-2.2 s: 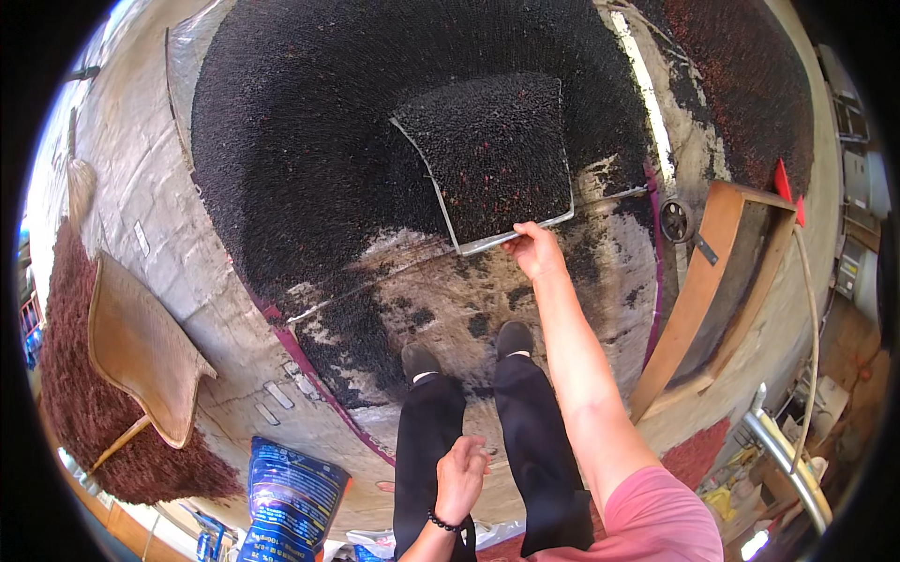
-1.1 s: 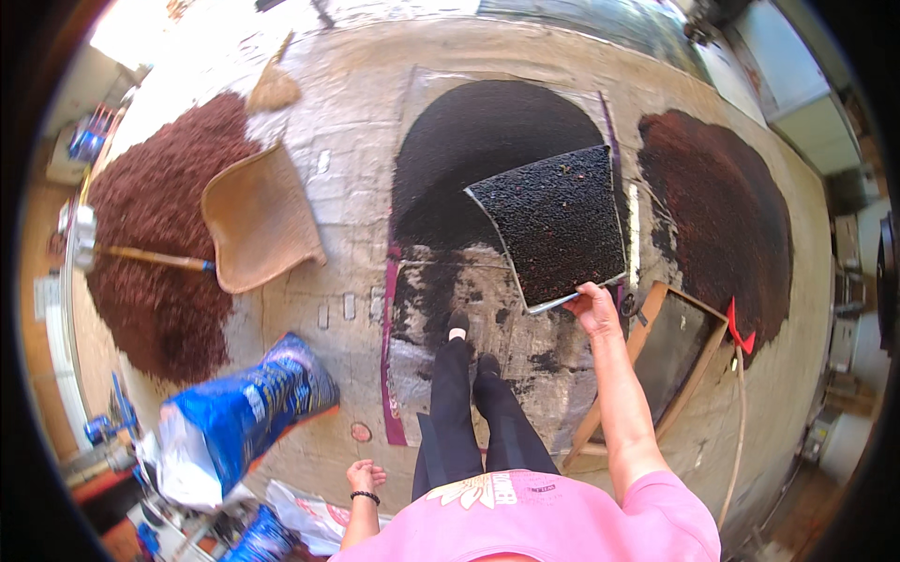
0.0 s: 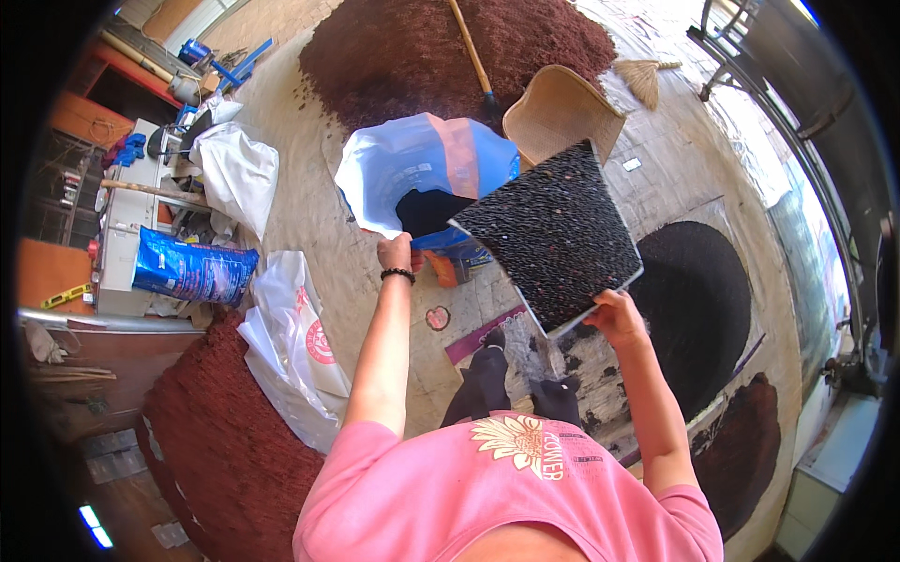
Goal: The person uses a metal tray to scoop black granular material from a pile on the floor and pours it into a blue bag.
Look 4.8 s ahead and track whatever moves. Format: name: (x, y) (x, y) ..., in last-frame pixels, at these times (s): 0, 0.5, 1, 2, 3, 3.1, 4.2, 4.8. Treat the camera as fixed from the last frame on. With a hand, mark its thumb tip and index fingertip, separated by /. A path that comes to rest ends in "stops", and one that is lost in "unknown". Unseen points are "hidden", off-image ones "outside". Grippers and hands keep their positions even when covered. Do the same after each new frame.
metal scoop tray: (560, 239) (477, 219) (473, 183) (618, 387) (654, 340) (656, 341) (725, 351) (672, 295)
open blue plastic sack: (426, 190) (440, 180) (421, 195) (394, 206) stops
left hand: (407, 236)/(411, 242) (419, 263)/(419, 254) (411, 261)/(410, 257) (607, 383)/(608, 380) (632, 372)/(632, 373) (632, 372)/(632, 373) (501, 363)/(502, 360) (435, 305)/(441, 312)
right hand: (599, 297)/(591, 287) (528, 233)/(528, 241) (478, 165)/(502, 176) (608, 405)/(603, 404) (643, 353)/(641, 353) (644, 353)/(643, 353) (711, 385)/(708, 379) (682, 352)/(677, 342)

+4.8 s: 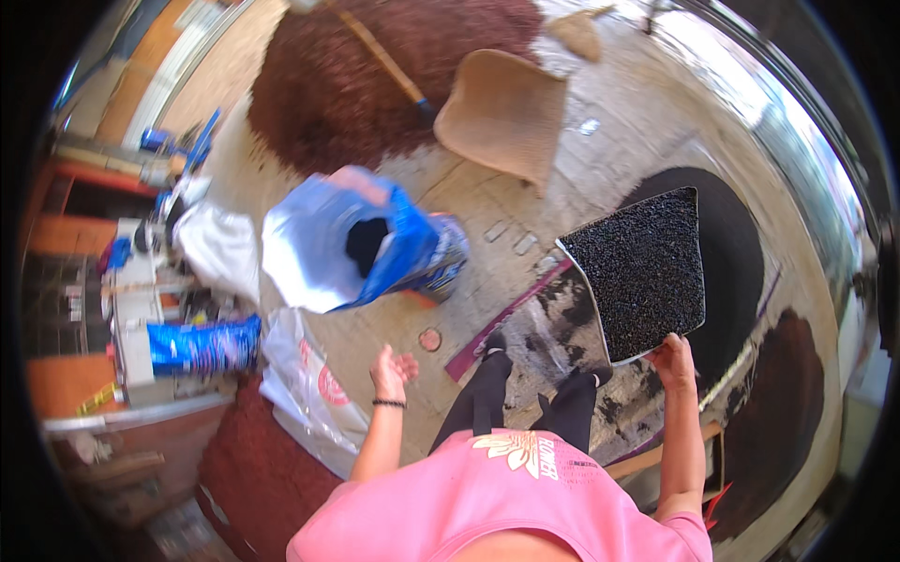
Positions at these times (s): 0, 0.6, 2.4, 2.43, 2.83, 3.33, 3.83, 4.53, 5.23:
metal scoop tray: (640, 273) (413, 255) (612, 288) (606, 281) (572, 231) (578, 220) (624, 245) (647, 263) (688, 278)
open blue plastic sack: (361, 246) (377, 230) (352, 244) stops
left hand: (386, 348)/(398, 351) (351, 317)/(357, 313) (546, 323)/(549, 322) (546, 320)/(548, 317) (539, 312)/(536, 315) (572, 292)/(566, 295) (571, 284)/(572, 283) (576, 292)/(579, 289) (568, 276)/(571, 276)
right hand: (665, 336)/(657, 326) (482, 282)/(480, 288) (601, 315)/(598, 312) (595, 307)/(592, 305) (551, 233)/(547, 230) (559, 212)/(557, 210) (618, 246)/(615, 241) (631, 271)/(631, 271) (669, 304)/(669, 303)

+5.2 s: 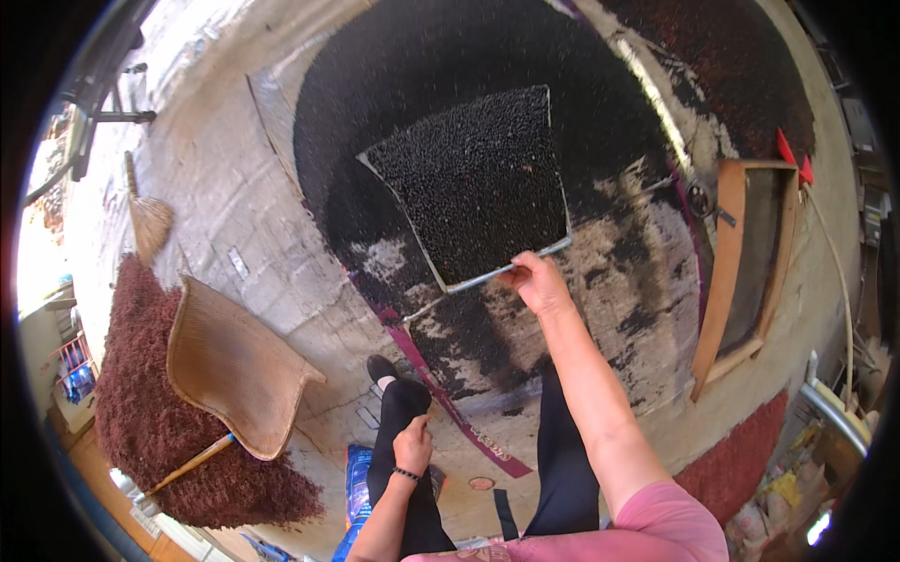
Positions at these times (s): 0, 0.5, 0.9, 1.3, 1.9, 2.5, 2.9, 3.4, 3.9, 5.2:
metal scoop tray: (478, 190) (626, 165) (652, 349) (457, 540) outside outside outside outside (517, 419) (338, 270)
open blue plastic sack: (361, 499) (361, 499) (361, 499) (361, 499) (370, 517) (359, 518) (356, 522) (375, 559) (400, 499) (400, 499)
left hand: (425, 430)/(427, 420) (452, 558)/(453, 551) outside outside outside outside outside outside outside (408, 423)/(421, 425)
right hand: (518, 257)/(516, 256) (693, 281)/(681, 277) (725, 412)/(720, 414) (597, 549)/(583, 549) outside outside outside outside (578, 440)/(572, 445) (328, 305)/(325, 304)

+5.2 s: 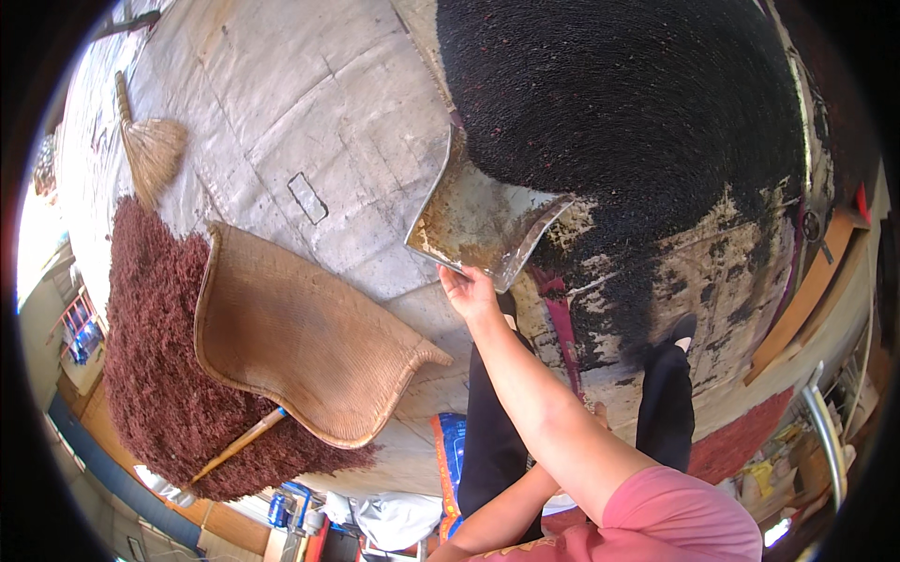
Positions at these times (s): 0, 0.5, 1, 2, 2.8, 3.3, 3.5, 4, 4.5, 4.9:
metal scoop tray: (478, 218) (545, 159) (601, 160) (804, 219) (814, 492) outside outside outside outside outside
open blue plastic sack: (450, 471) (450, 471) (450, 471) (450, 471) (450, 471) (450, 471) (434, 447) (432, 450) (441, 447) (444, 479)
left hand: (604, 431)/(610, 428) (612, 417)/(610, 404) (608, 411)/(606, 397) (569, 471)/(571, 460) (595, 553)/(594, 547) outside outside outside outside outside
right hand: (463, 267)/(456, 264) (532, 183)/(519, 182) (601, 211)/(593, 204) (793, 304)/(789, 302) (815, 488)/(811, 490) outside outside outside outside outside

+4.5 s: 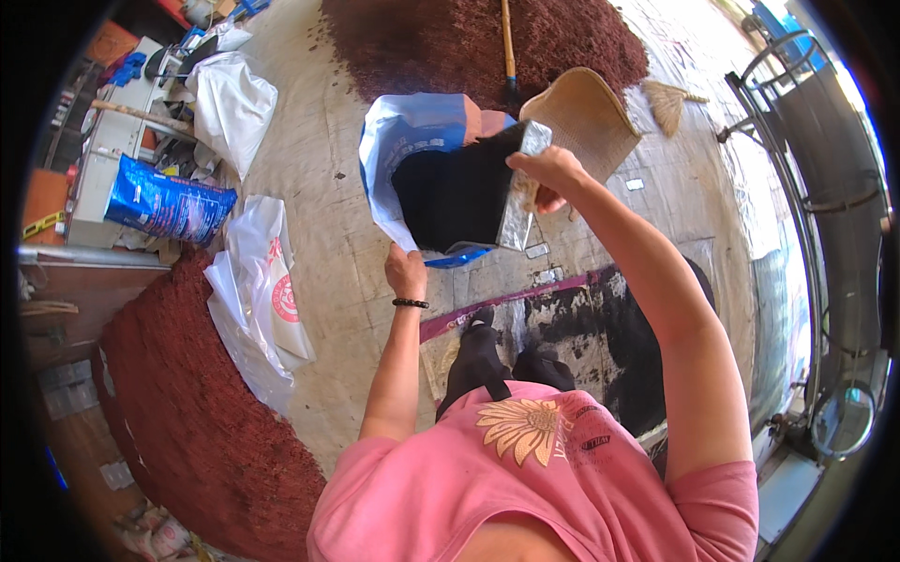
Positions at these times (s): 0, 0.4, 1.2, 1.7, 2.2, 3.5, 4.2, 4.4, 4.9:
metal scoop tray: (489, 188) (592, 213) (580, 354) (584, 325) (618, 338) (680, 392) (624, 299) (574, 258) (519, 206)
open blue plastic sack: (429, 178) (390, 169) (359, 166) (359, 166) (359, 166) (359, 166) (407, 169) (419, 164) (435, 163)
left hand: (410, 252)/(409, 250) (391, 246)/(394, 249) (549, 330)/(553, 324) (581, 347)/(582, 345) (587, 348)/(588, 347) (525, 336)/(529, 333) (405, 233)/(412, 251) (406, 239)/(409, 239) (421, 252)/(422, 243)
right hand: (520, 163)/(538, 186) (629, 227)/(621, 254) (567, 371)/(564, 367) (572, 330)/(570, 327) (605, 342)/(604, 341) (660, 426)/(659, 424) (640, 361)/(634, 354) (617, 320)/(612, 320) (572, 220)/(571, 231)

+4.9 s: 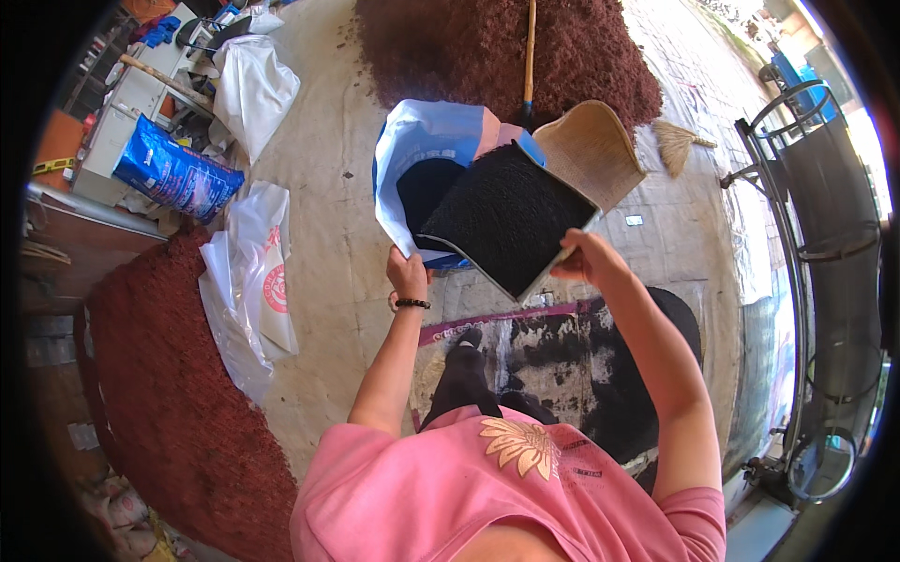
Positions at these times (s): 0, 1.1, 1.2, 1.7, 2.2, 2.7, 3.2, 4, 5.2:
metal scoop tray: (512, 221) (616, 393) (599, 412) (553, 418) (599, 399) (609, 395) (634, 414) (652, 397) (496, 211)
open blue plastic sack: (436, 176) (385, 172) (385, 172) (385, 172) (385, 172) (385, 172) (385, 172) (385, 172) (445, 178)
left hand: (413, 256)/(415, 247) (385, 237)/(374, 246) (449, 283)/(441, 284) (562, 437)/(563, 436) (581, 422)/(581, 421) (580, 422)/(582, 421) (565, 390)/(566, 390) (462, 357)/(461, 357) (402, 247)/(403, 249)
right hand: (562, 239)/(560, 250) (605, 427)/(596, 425) (587, 439)/(581, 436) (543, 434)/(540, 431) (591, 405)/(590, 405) (593, 407)/(592, 406) (614, 435)/(614, 434) (639, 445)/(641, 435) (529, 194)/(537, 217)

